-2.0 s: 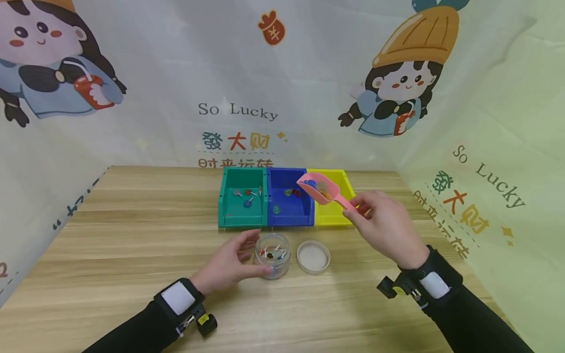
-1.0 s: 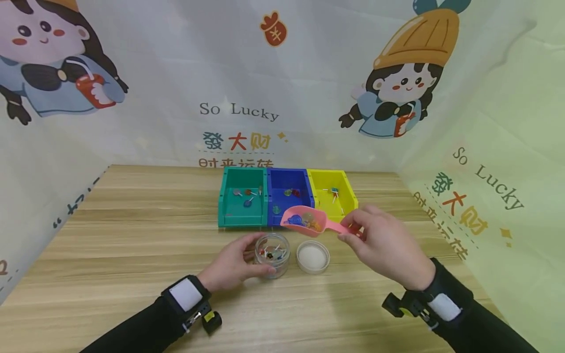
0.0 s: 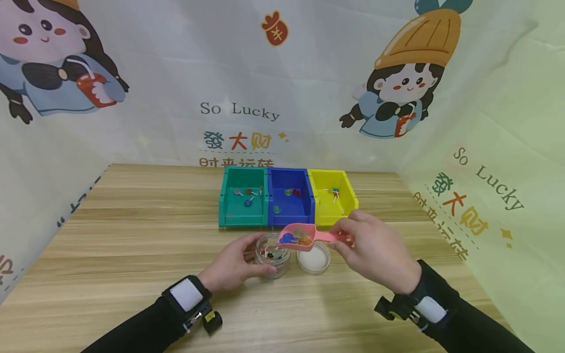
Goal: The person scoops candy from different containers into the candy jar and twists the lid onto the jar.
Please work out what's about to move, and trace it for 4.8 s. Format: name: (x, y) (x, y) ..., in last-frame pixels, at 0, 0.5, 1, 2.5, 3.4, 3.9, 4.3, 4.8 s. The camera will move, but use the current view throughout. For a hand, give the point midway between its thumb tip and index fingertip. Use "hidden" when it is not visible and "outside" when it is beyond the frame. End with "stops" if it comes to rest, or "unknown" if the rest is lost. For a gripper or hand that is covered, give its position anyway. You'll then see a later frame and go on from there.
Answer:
pink plastic scoop: (305, 237) (307, 238) (305, 235) (304, 230) (319, 200) (336, 184) (342, 182) (346, 195)
bunch of colorful mini lollipops: (296, 238) (296, 242) (277, 247) hidden hidden hidden hidden hidden
left hand: (266, 246) (267, 246) (267, 246) (263, 233) (242, 199) (220, 185) (218, 189) (221, 192)
right hand: (322, 238) (320, 236) (316, 232) (323, 237) (332, 217) (343, 202) (347, 199) (351, 203)

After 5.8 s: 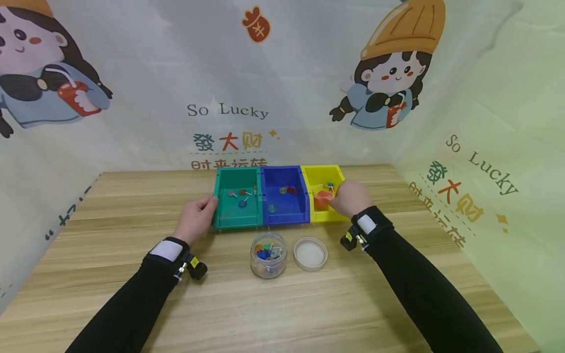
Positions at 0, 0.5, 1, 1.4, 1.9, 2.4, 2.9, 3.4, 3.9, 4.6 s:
pink plastic scoop: (324, 200) (319, 193) (319, 193) (319, 191) (321, 188) (325, 177) (334, 171) (341, 169) (345, 169) (347, 177)
bunch of colorful mini lollipops: hidden hidden hidden (316, 187) (316, 184) (322, 173) (330, 167) (336, 163) (338, 165) (340, 173)
left hand: (216, 196) (215, 196) (216, 196) (216, 196) (216, 196) (216, 196) (212, 195) (204, 192) (220, 204) (249, 234)
right hand: (326, 203) (315, 201) (316, 200) (316, 198) (319, 202) (323, 193) (333, 187) (342, 187) (349, 186) (353, 193)

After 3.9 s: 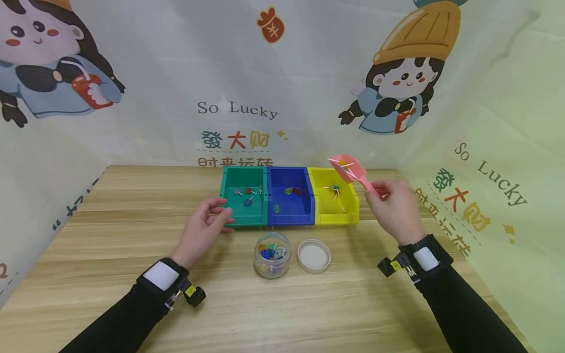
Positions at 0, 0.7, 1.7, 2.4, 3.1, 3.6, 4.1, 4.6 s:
pink plastic scoop: (352, 173) (355, 181) (321, 215) (313, 232) (315, 226) (322, 212) (340, 191) (351, 189)
bunch of colorful mini lollipops: (345, 168) (347, 176) (309, 212) (275, 249) hidden hidden hidden hidden
left hand: (227, 202) (254, 233) (264, 245) stops
right hand: (356, 189) (360, 197) (337, 223) (324, 230) (327, 225) (335, 213) (349, 199) (352, 199)

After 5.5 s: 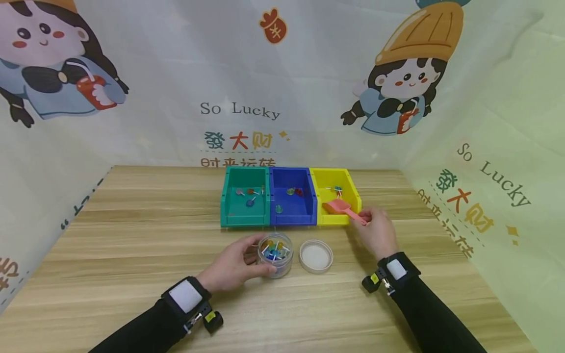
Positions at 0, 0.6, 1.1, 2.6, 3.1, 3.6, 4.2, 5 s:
round white jar lid: (316, 256) (316, 256) (316, 255) (317, 230) (284, 235) (276, 244) stops
right hand: (345, 214) (331, 219) (309, 247) (310, 221) (276, 237) (267, 249) stops

